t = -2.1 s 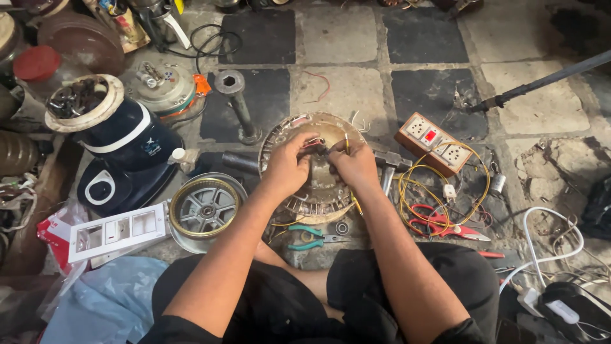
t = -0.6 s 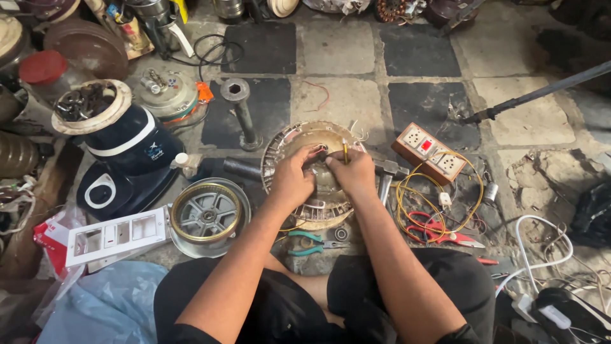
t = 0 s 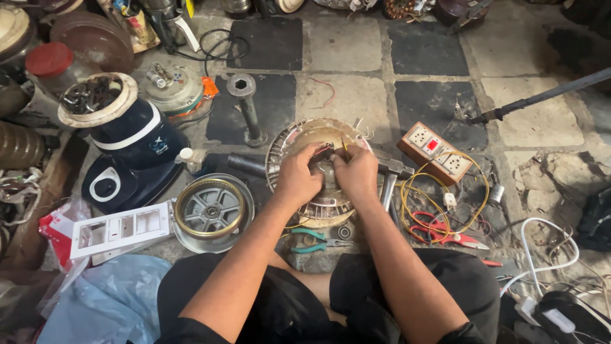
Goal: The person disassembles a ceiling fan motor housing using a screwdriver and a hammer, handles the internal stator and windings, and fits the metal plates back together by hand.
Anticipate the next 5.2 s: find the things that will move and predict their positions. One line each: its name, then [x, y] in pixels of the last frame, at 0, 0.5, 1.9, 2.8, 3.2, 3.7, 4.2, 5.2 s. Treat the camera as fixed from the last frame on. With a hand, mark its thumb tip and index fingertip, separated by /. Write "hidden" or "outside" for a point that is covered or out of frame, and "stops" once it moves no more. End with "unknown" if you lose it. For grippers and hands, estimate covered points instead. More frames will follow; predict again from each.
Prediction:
small yellow screwdriver: [344, 148] [349, 149] [362, 220] stops
small metal pin: hidden hidden [332, 161] [329, 159] [329, 158] [328, 158] [390, 167] hidden
left hand: [317, 169]/[324, 142] [322, 145]/[324, 138] [321, 151]/[325, 146] [321, 141]/[319, 135] [323, 142]/[319, 136] [320, 138]/[317, 133] [303, 134]/[303, 127] [316, 148]/[308, 131]
right hand: [334, 158]/[341, 156] [333, 158]/[335, 157] [338, 168]/[335, 162] [333, 164]/[330, 160] [336, 164]/[332, 161] [332, 163]/[331, 163] [397, 171]/[397, 165] [348, 154]/[377, 141]

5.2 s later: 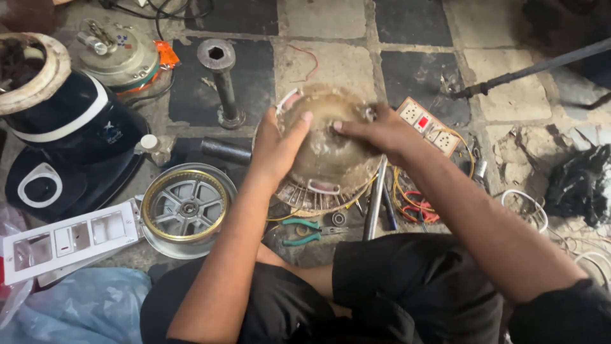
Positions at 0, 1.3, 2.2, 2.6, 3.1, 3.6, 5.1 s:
round fan motor cover plate: [327, 137] [340, 188] hidden hidden [506, 219] [364, 168] [270, 170]
left hand: [306, 119]/[294, 100] [312, 169]/[354, 146] [153, 108]/[200, 100] [156, 119]/[199, 115] [376, 254]/[340, 171] [315, 162]/[309, 152] [233, 163]/[239, 161]
right hand: [337, 126]/[363, 113] [369, 223]/[342, 176] [428, 197]/[440, 186] [429, 198]/[442, 189] [456, 219]/[453, 208] [335, 212]/[338, 164] [290, 176]/[299, 153]

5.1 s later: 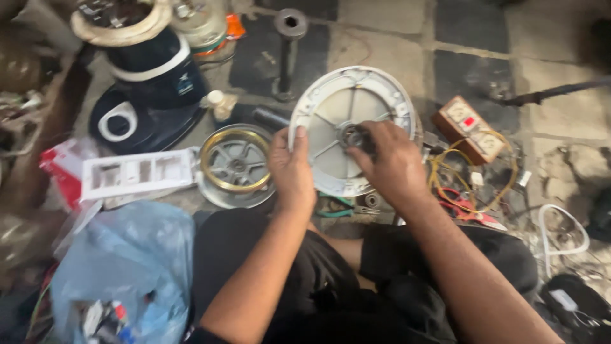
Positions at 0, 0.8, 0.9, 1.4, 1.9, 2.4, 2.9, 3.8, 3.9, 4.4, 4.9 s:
round fan motor cover plate: [351, 131] [313, 110] [270, 93] [225, 69] [262, 85] [268, 83] [406, 133] hidden hidden hidden [347, 125]
left hand: [299, 131]/[302, 131] [260, 120]/[264, 119] [223, 119]/[226, 116] [166, 104]/[173, 99] [205, 111]/[211, 105] [213, 113]/[218, 106] [353, 189]/[395, 180] [48, 170]/[119, 165] [59, 169]/[121, 160] [330, 249]/[260, 162] [298, 138]/[294, 132]
right hand: [351, 151]/[364, 130] [346, 158]/[366, 153] [330, 174]/[344, 170] [297, 142]/[286, 128] [300, 121]/[275, 103] [311, 120]/[282, 86] [292, 171]/[278, 142] [263, 195]/[249, 170] [272, 190]/[261, 164] [352, 149]/[350, 113] [342, 196]/[344, 131]

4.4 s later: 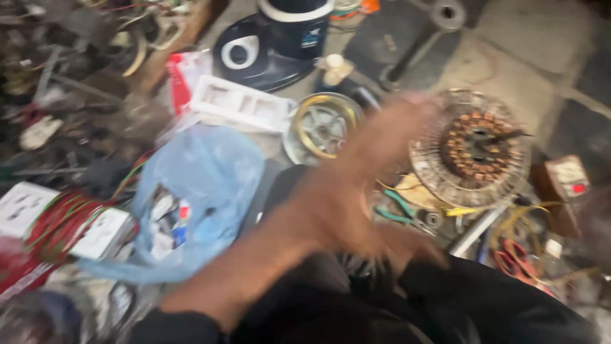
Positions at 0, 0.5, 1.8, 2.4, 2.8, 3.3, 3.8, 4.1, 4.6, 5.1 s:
round fan motor cover plate: hidden [470, 131] [409, 123] [335, 77] [325, 115] [318, 124] stops
dark cloth rag: [388, 157] [388, 157] [388, 157] [388, 157] [386, 162] [382, 173] [398, 191] [392, 206] [414, 198] [414, 242]
left hand: [436, 233]/[414, 123] [423, 124]/[418, 118] [350, 118]/[356, 114] [290, 92]/[288, 88] [295, 102]/[298, 101] [288, 114]/[290, 109] [394, 170]/[372, 158] [415, 219]/[400, 209] [417, 192]/[410, 191] [434, 197]/[434, 197]
right hand: [454, 160]/[465, 125] [440, 197]/[463, 137] [419, 169]/[418, 130] [430, 172]/[433, 159] [376, 180]/[394, 154] [378, 194]/[390, 176] [417, 218]/[418, 206] [430, 224]/[410, 216] [476, 219]/[406, 201] [463, 236]/[411, 223]

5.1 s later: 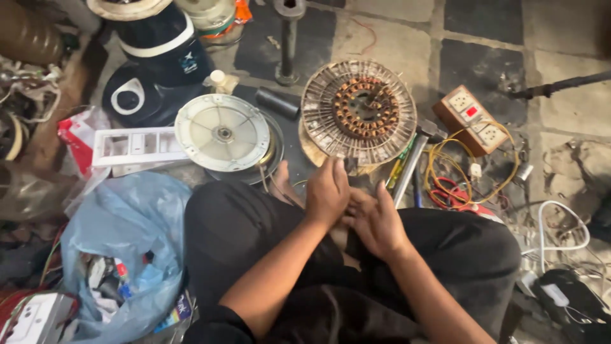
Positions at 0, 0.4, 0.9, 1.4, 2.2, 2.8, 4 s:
dark cloth rag: [342, 205] [376, 165] [340, 179] [384, 165] [346, 207] [363, 167] [403, 177]
left hand: [343, 159]/[345, 159] [370, 185]/[388, 182] [336, 174]/[339, 174] [329, 163]/[390, 168] [332, 149]/[353, 150] [362, 166]/[357, 164] [314, 128]/[315, 118]
right hand: [380, 184]/[337, 189] [383, 179]/[388, 168] [348, 201]/[341, 186] [393, 163]/[401, 160] [351, 175]/[355, 173] [378, 169]/[377, 171] [397, 187]/[414, 169]

